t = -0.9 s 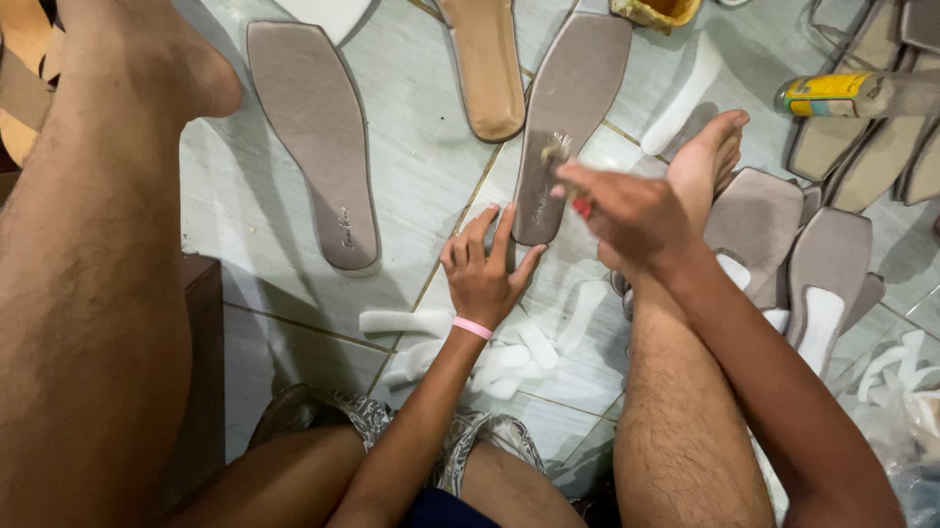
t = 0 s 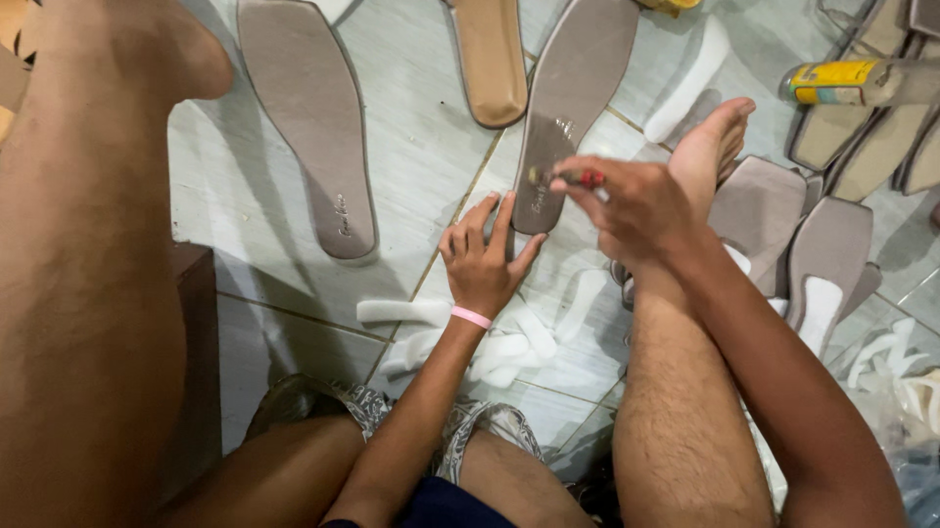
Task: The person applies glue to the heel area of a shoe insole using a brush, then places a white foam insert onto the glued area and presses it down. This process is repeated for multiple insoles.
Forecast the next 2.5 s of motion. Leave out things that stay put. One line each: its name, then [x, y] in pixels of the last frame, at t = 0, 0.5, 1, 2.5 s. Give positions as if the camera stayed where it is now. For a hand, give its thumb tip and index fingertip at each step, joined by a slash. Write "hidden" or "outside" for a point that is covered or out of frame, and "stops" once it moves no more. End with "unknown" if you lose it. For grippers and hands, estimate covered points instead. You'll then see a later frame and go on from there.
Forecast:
glue brush with red handle: [567, 177] [560, 216] [561, 224] [597, 126]
right hand: [557, 198]/[559, 176] [565, 226]/[550, 202] [562, 243]/[557, 214] [587, 129]/[599, 111]

